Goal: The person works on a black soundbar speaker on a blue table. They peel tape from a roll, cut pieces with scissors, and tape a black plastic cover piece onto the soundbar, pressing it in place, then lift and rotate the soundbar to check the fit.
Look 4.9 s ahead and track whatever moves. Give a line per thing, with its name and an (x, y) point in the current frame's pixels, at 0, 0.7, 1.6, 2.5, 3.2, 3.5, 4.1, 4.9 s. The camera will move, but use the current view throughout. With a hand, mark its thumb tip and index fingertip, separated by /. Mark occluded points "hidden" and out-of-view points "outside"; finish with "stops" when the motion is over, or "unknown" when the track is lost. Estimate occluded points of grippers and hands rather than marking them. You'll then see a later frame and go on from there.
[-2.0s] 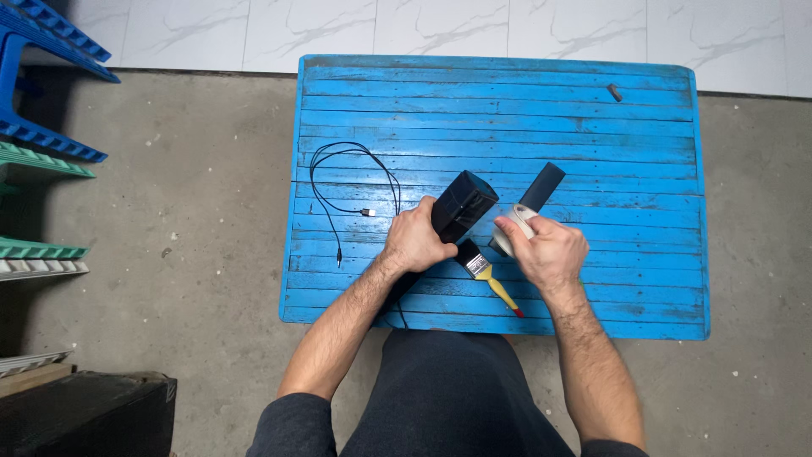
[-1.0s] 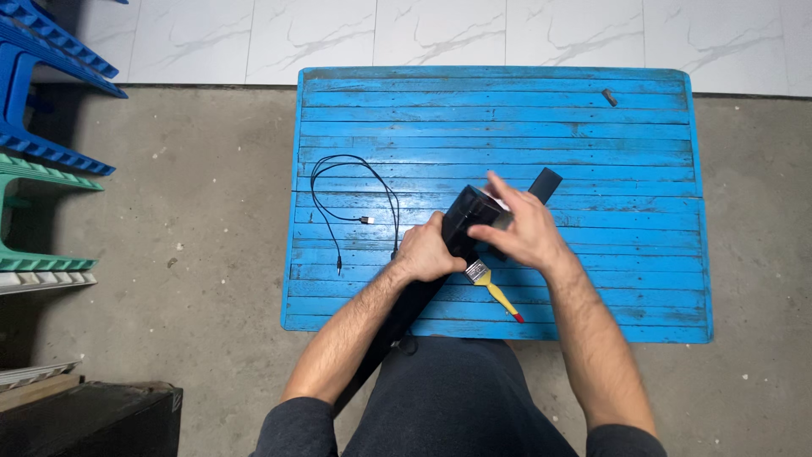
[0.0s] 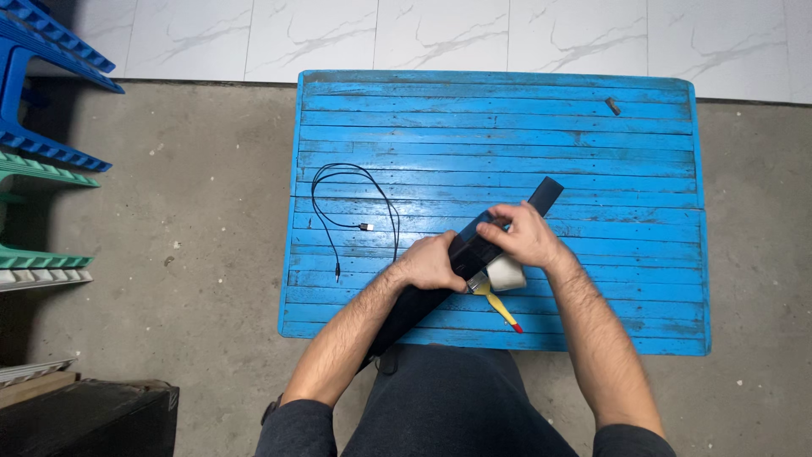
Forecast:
black soundbar speaker: (416, 302) (416, 301) (407, 296) (411, 304) (392, 279) (394, 282) (393, 222) (482, 180)
roll of clear tape: (505, 273) (503, 227) (499, 217) (501, 247) (451, 208) (461, 216) (471, 318) (477, 292)
green-handled scissors: (569, 302) (569, 302) (569, 302) (569, 302) (560, 288) (563, 293) stops
black USB cable: (355, 203) (355, 203) (355, 203) (355, 203) (355, 203) (355, 203) (360, 225) (394, 204)
left hand: (463, 290)/(453, 248) (463, 262)/(447, 202) (450, 255)/(436, 193) (461, 271)/(454, 206) (429, 240)/(415, 182) (434, 243)/(421, 181) (474, 284)/(509, 294) (432, 283)/(425, 264)
right hand: (476, 229)/(484, 221) (492, 235)/(521, 203) (483, 212)/(509, 228) (487, 228)/(479, 198) (553, 294)/(569, 283) (550, 289)/(568, 277) (491, 245)/(472, 245) (465, 207)/(464, 207)

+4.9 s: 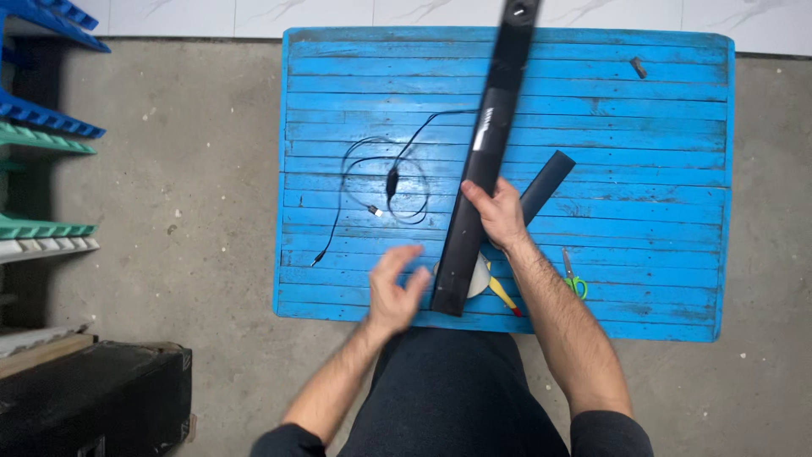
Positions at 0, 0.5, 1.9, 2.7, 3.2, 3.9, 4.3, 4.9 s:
black soundbar speaker: (486, 152) (500, 136) (524, 178) (517, 191) (516, 190) (518, 193) (516, 194) (507, 181)
roll of clear tape: (477, 275) (451, 264) (406, 269) (401, 275) (402, 276) stops
green-handled scissors: (572, 278) (572, 278) (572, 278) (569, 280) (577, 283) (456, 276) (435, 249) (395, 227)
black USB cable: (387, 180) (397, 170) (405, 167) stops
left hand: (428, 269)/(420, 248) (425, 261)/(419, 242) (395, 220)/(407, 232) (380, 230)/(399, 240) (380, 233)/(398, 244) (386, 236)/(400, 246) (384, 238)/(398, 242) (404, 249)/(399, 243)
right hand: (466, 184)/(465, 183) (473, 161)/(472, 163) (483, 161)/(467, 182) (558, 281)/(571, 269) (573, 292)/(573, 276) (459, 287)/(450, 268) (438, 252)/(434, 246) (405, 238)/(392, 199)

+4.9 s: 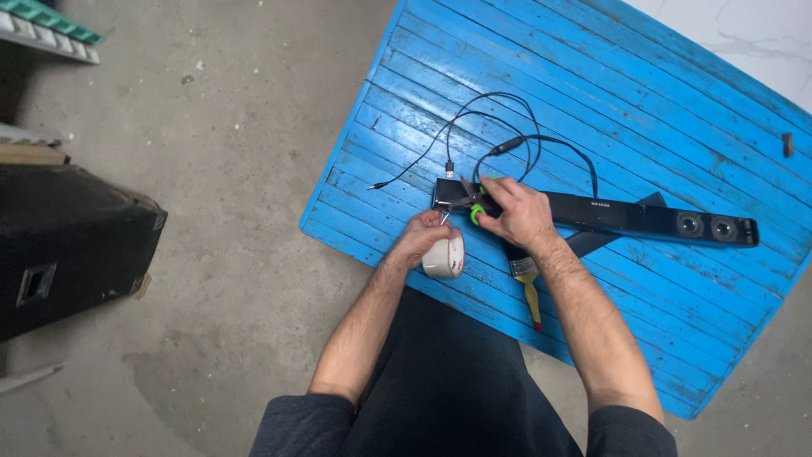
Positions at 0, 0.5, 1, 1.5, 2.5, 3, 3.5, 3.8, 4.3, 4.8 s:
roll of clear tape: (443, 255) (445, 256) (450, 260) (444, 262) (440, 276) (443, 277) (441, 276) (442, 278) (403, 279) (378, 224)
green-handled scissors: (472, 204) (479, 192) (508, 235) (476, 237) (477, 243) (474, 243) (476, 243) (467, 242) (468, 261) (466, 259)
left hand: (463, 227)/(457, 217) (450, 208)/(458, 218) (453, 234)/(426, 221) (439, 242)/(429, 223) (436, 239)/(449, 239) (439, 239)/(450, 242) (437, 239)/(450, 242) (439, 240)/(451, 243) (403, 254)/(403, 243) (411, 228)/(406, 192)
right hand: (472, 218)/(477, 173) (477, 204)/(484, 158) (505, 238)/(506, 244) (476, 241)/(485, 244) (476, 246)/(482, 250) (472, 248)/(481, 250) (476, 248)/(479, 249) (467, 247)/(473, 248) (481, 274)/(487, 261) (461, 266)/(466, 251)

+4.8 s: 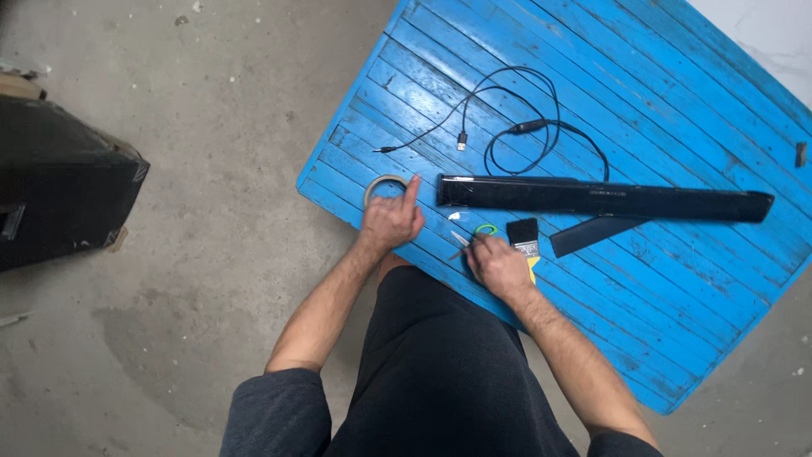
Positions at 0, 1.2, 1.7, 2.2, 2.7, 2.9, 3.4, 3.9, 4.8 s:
black soundbar speaker: (604, 199) (606, 201) (606, 198) (609, 189) (619, 187) (620, 188) (619, 196) (620, 201) (626, 214)
left hand: (420, 206)/(419, 167) (443, 221)/(442, 201) (452, 205)/(447, 198) (453, 196)/(447, 192) (472, 195)/(465, 188) (473, 199)/(467, 194) (465, 208)/(461, 202) (451, 209)/(448, 202) (478, 241)/(473, 232)
right hand: (466, 250)/(473, 236) (456, 210)/(463, 204) (456, 207)/(464, 201) (464, 196)/(472, 189) (478, 187)/(480, 182) (510, 150)/(507, 155) (563, 203)/(565, 216) (556, 272)/(564, 284) (556, 213)/(524, 199)

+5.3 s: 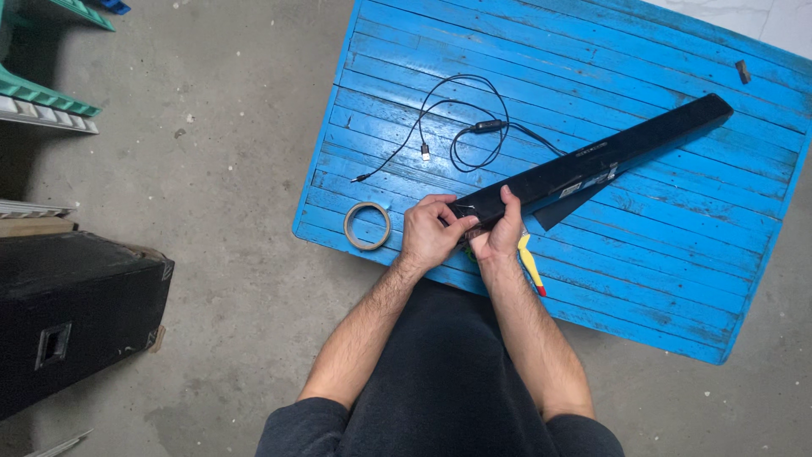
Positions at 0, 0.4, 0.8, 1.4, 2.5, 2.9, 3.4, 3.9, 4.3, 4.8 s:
black soundbar speaker: (589, 165) (586, 168) (594, 165) (590, 167) (642, 117) (630, 101) (628, 97) (630, 89) (612, 87) (671, 148)
black USB cable: (473, 126) (473, 126) (473, 126) (473, 126) (491, 136) (490, 136) (492, 134) (496, 134) (491, 128) (500, 127)
left hand: (471, 222)/(452, 226) (475, 229)/(445, 198) (478, 240)/(438, 198) (477, 231)/(456, 218) (496, 247)/(473, 209) (493, 242)/(495, 226) (491, 230)/(492, 242) (501, 224)/(492, 242) (504, 256)/(480, 215) (490, 243)/(466, 200)
right hand: (508, 184)/(494, 187) (511, 192)/(494, 193) (525, 189)/(498, 190) (510, 195)/(497, 199) (529, 196)/(512, 189) (530, 186)/(528, 182) (536, 193)/(535, 187) (531, 200)/(532, 186) (604, 201)/(575, 147) (583, 161)/(595, 155)

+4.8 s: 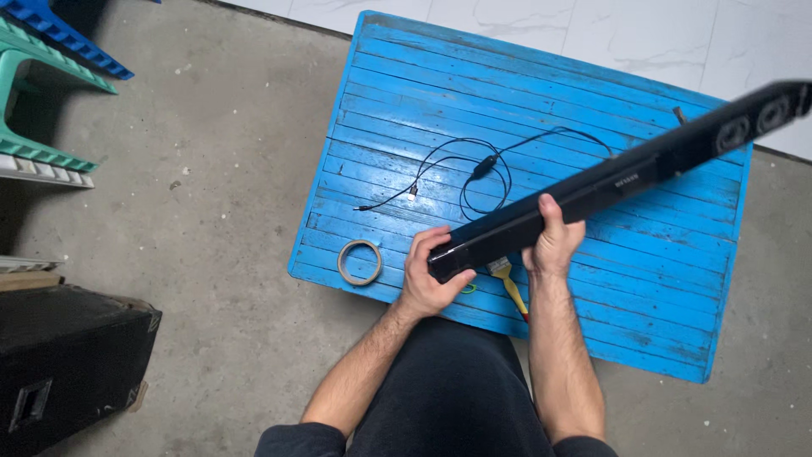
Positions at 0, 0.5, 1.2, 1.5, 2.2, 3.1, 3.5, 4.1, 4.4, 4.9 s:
black soundbar speaker: (615, 184) (631, 204) (519, 202) (486, 207) (440, 176) (426, 178) (431, 172) (445, 180) (483, 197) (497, 205)
black USB cable: (475, 171) (485, 173) (492, 164) (492, 173) (483, 166) (483, 171) (484, 169) (491, 169) (418, 180) (418, 180)
left hand: (471, 273)/(447, 236) (448, 237)/(448, 229) (407, 169)/(414, 161) (379, 131)/(394, 142) (422, 169)/(455, 177) (416, 185)/(444, 166) (434, 179)/(455, 168) (453, 194)/(466, 175) (487, 223)/(500, 197) (483, 199)/(487, 182)
right hand: (546, 198)/(556, 192) (545, 211)/(565, 204) (498, 278)/(530, 241) (585, 284)/(617, 234) (474, 277)/(511, 255) (501, 308)/(532, 269) (496, 307)/(528, 271) (500, 305)/(532, 251) (491, 213)/(505, 170) (502, 211)/(511, 185)

